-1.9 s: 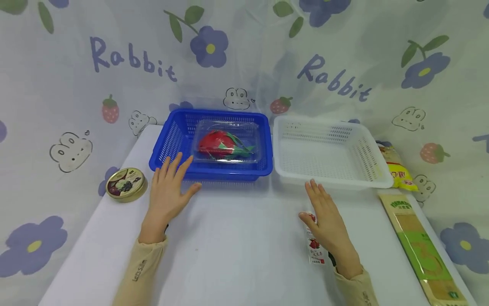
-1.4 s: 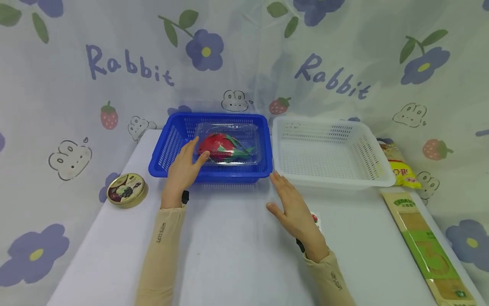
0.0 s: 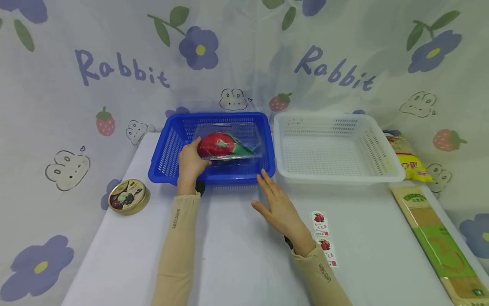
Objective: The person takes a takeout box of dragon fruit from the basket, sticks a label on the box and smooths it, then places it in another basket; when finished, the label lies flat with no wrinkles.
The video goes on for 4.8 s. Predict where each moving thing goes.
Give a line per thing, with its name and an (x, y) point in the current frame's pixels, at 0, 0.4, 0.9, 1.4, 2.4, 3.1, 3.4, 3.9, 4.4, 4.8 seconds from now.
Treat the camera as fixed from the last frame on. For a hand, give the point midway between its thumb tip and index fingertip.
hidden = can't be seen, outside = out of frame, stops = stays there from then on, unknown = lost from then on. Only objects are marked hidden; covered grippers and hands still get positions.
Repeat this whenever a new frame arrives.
clear takeout box of dragon fruit: (228, 143) (228, 142) (227, 138) (226, 138) (241, 159) (260, 207) (254, 219) (256, 235) (257, 235) (260, 235)
left hand: (199, 149) (197, 138) (201, 129) (200, 130) (213, 173) (227, 228) (214, 225) (224, 241) (226, 242) (229, 241)
right hand: (250, 189) (250, 189) (250, 188) (250, 189) (284, 177) (300, 196) (293, 211) (287, 229) (284, 231) (311, 215)

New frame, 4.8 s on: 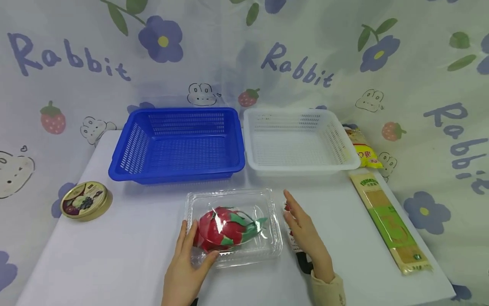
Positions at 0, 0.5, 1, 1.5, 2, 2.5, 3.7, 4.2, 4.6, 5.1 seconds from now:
white label backing strip: (292, 234) (292, 234) (288, 221) (292, 203) (249, 242) (247, 247) (294, 222) stops
dragon fruit sticker label: (294, 242) (294, 242) (292, 235) (286, 216) (247, 262) (246, 266) (231, 250) (232, 236) (236, 233) (235, 226)
left hand: (202, 236) (201, 237) (201, 237) (206, 240) (240, 253) (240, 259) (227, 241) (225, 234) (230, 235) (229, 235)
right hand: (281, 204) (289, 203) (287, 215) (290, 209) (253, 235) (251, 239) (298, 220) (294, 202) (238, 230) (235, 216)

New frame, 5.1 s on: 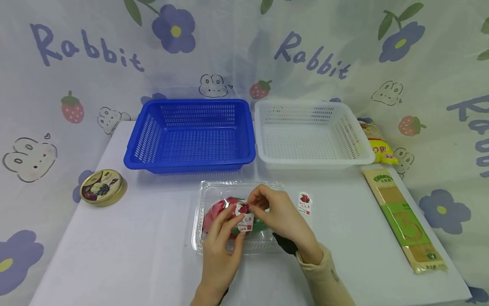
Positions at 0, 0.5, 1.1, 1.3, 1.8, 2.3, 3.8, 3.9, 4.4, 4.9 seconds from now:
clear takeout box of dragon fruit: (241, 217) (241, 217) (241, 217) (241, 217) (241, 217) (241, 217) (259, 197) (267, 191) (305, 160) (311, 137)
dragon fruit sticker label: (244, 218) (244, 217) (243, 218) (243, 218) (245, 219) (244, 218) (259, 197) (265, 190) (311, 152) (315, 124)
left hand: (239, 227) (254, 247) (244, 240) (241, 233) (239, 221) (232, 216) (223, 196) (231, 190) (262, 160) (270, 152)
right hand: (245, 209) (243, 209) (245, 221) (246, 228) (242, 216) (250, 212) (280, 226) (290, 217) (332, 176) (336, 145)

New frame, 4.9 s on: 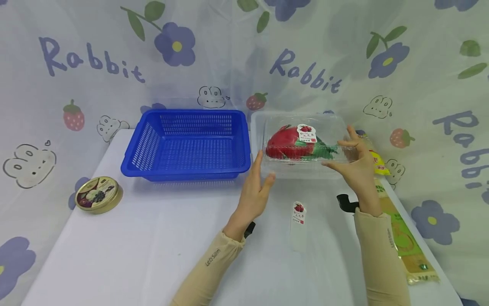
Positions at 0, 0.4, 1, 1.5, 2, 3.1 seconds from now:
clear takeout box of dragon fruit: (304, 146) (302, 132) (295, 134) (294, 140) (293, 141) (289, 144)
dragon fruit sticker label: (307, 133) (301, 124) (294, 127) (293, 131) (291, 135) (295, 142)
left hand: (264, 160) (268, 171) stops
right hand: (328, 154) (320, 139) (311, 139) (309, 143) (313, 146) (308, 150)

